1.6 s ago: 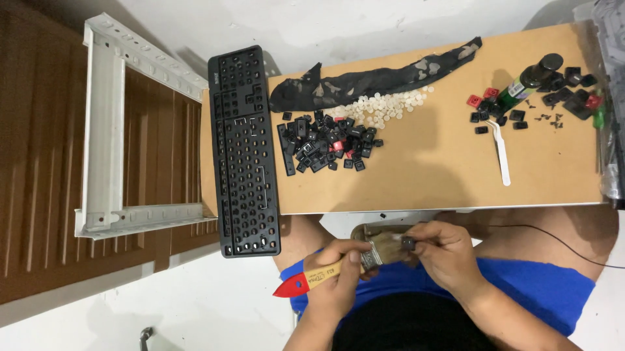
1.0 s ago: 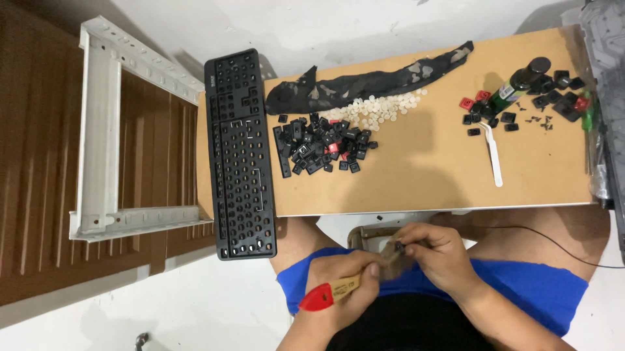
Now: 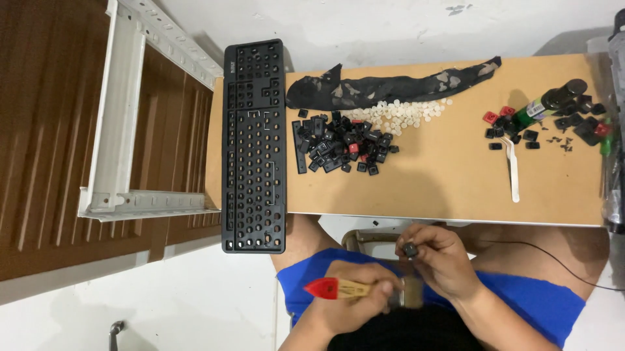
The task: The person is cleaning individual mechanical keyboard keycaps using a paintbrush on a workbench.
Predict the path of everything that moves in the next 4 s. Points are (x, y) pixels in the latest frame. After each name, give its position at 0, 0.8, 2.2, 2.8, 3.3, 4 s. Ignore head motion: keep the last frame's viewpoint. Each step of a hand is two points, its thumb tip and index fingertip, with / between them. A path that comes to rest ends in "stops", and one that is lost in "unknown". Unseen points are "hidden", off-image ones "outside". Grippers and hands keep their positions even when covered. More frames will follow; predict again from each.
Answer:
paintbrush with red-tipped wooden handle: (365, 290) (360, 255) (357, 252) (389, 289) (377, 278) (389, 277)
small black keycap: (410, 251) (364, 142) hidden hidden hidden hidden
small black keycap: (530, 135) (530, 135) (565, 152) (418, 259) (391, 257) (399, 253)
left hand: (392, 283)/(400, 289) (376, 252)/(378, 254) (373, 247)/(376, 242) (406, 281)/(410, 262) (389, 262)/(388, 251) (402, 264)/(395, 243)
right hand: (418, 251)/(412, 248) (367, 151)/(362, 142) (578, 150)/(569, 147) (416, 261)/(406, 249) (398, 258)/(387, 250) (403, 254)/(401, 250)

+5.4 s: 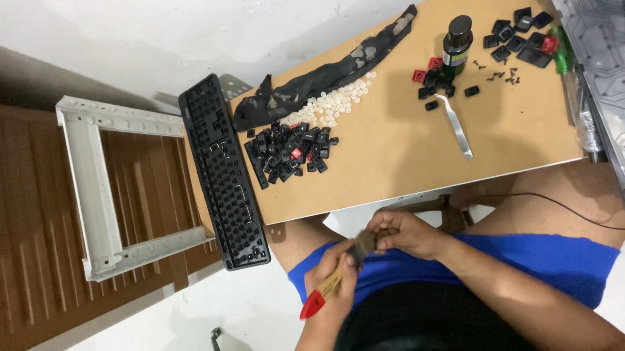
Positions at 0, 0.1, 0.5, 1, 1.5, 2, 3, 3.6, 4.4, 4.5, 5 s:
paintbrush with red-tipped wooden handle: (339, 272) (345, 275) (344, 273) (349, 270) (348, 266) (354, 266) (332, 271) (339, 264) (344, 261) (344, 261) (318, 291)
small black keycap: (376, 235) (376, 238) (375, 238) (374, 238) (372, 237) (374, 237) (319, 209) hidden hidden hidden hidden
wide black keycap: (534, 57) (534, 57) (534, 57) (534, 57) (534, 57) (534, 57) (534, 57) (534, 57) (530, 52) (525, 48) (389, 228)
left hand: (350, 257)/(351, 242) (359, 260)/(362, 248) (357, 259)/(357, 242) (363, 259)/(362, 243) (361, 254)/(361, 237) (365, 258)/(364, 245) (339, 262)/(346, 257) (350, 257)/(355, 250) (354, 254)/(358, 249) (352, 254)/(357, 248) (331, 277)/(342, 267)
right hand: (378, 247)/(370, 234) (378, 246)/(374, 237) (376, 238)/(373, 234) (374, 239)/(377, 233) (374, 238)/(370, 230) (374, 240)/(364, 218) (324, 210)/(317, 207) (362, 145)/(356, 132) (527, 60)/(528, 55) (524, 56)/(529, 52) (388, 235)/(378, 223)

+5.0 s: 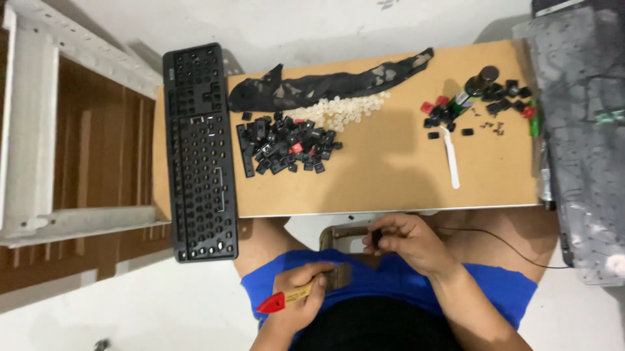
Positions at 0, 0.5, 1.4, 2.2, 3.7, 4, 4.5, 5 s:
paintbrush with red-tipped wooden handle: (305, 290) (332, 277) (338, 271) (352, 274) (333, 278) (333, 271) (326, 279) (321, 279)
wide black keycap: (376, 237) (349, 248) (357, 242) (360, 244) (363, 241) (359, 241) (352, 237) (357, 204)
left hand: (324, 276)/(333, 268) (350, 263)/(353, 256) (354, 257)/(352, 243) (369, 261)/(369, 240) (351, 263)/(354, 252) (350, 256)/(350, 240) (342, 263)/(349, 254) (335, 269)/(343, 266)
right hand: (379, 243)/(370, 230) (355, 258)/(349, 245) (364, 245)/(351, 231) (364, 246)/(356, 234) (366, 242)/(364, 235) (362, 236)/(349, 226) (359, 243)/(347, 231) (361, 211)/(352, 197)

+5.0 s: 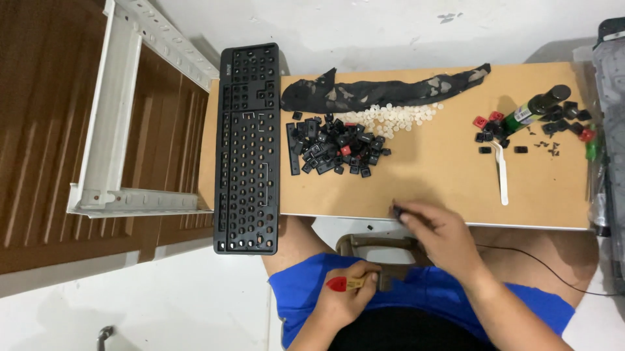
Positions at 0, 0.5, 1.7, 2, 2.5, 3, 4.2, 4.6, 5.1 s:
paintbrush with red-tipped wooden handle: (357, 283) (355, 267) (354, 259) (368, 285) (405, 327) outside (401, 319) (393, 308) (385, 300)
wide black keycap: (398, 212) (390, 146) (392, 152) stops
red keycap: (587, 135) (587, 135) (589, 132) (489, 222) (452, 268) (447, 299) hidden hidden (407, 253)
left hand: (374, 274)/(380, 272) (368, 262)/(373, 257) (368, 255)/(373, 250) (388, 277)/(395, 259) (429, 316)/(437, 290) outside (425, 306)/(427, 284) (415, 294)/(417, 278) (406, 289)/(412, 277)
right hand: (406, 218)/(396, 204) (388, 151)/(386, 143) (588, 144)/(589, 140) (497, 228)/(490, 215) (451, 268)/(447, 264) (457, 298)/(445, 293) (421, 268)/(417, 254) (417, 262)/(416, 253) (411, 265)/(406, 244)

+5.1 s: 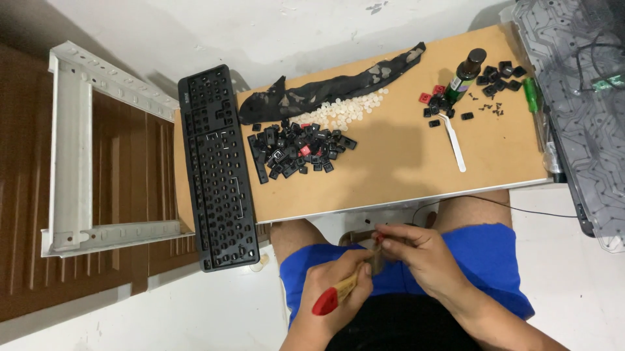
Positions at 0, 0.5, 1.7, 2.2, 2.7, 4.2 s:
paintbrush with red-tipped wooden handle: (350, 282) (334, 282) (330, 274) (332, 268) (340, 279) (361, 282)
red keycap: (378, 236) hidden (333, 147) stops
small black keycap: (489, 91) (489, 91) (489, 91) (488, 84) (449, 179) (398, 230)
left hand: (367, 268)/(372, 256) (354, 266)/(360, 248) (343, 264)/(346, 257) (344, 260)/(347, 253) (358, 265)/(367, 253) (378, 265)/(378, 246)
right hand: (383, 246)/(377, 227) (382, 247)/(373, 236) (441, 118)/(436, 111) (489, 87)/(489, 90) (458, 179)/(449, 163) (402, 227)/(390, 225)

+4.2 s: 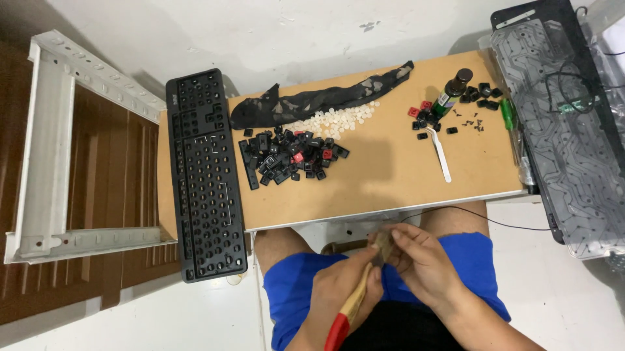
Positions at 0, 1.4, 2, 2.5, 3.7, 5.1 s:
paintbrush with red-tipped wooden handle: (359, 288) (342, 291) (341, 288) (319, 294) (325, 288) (352, 306)
small black keycap: (391, 237) (383, 244) (373, 238) (320, 163) hidden hidden
small black keycap: (482, 103) (482, 103) (482, 103) (482, 103) (489, 101) (381, 256)
left hand: (376, 270)/(376, 251) (361, 270)/(363, 250) (361, 269)/(366, 256) (334, 280)/(337, 269) (331, 276)/(336, 269) (370, 289)/(372, 270)
right hand: (394, 234)/(383, 232) (386, 245)/(378, 234) (380, 243)/(376, 233) (328, 165)/(322, 157) (498, 109)/(497, 108) (383, 250)/(377, 247)

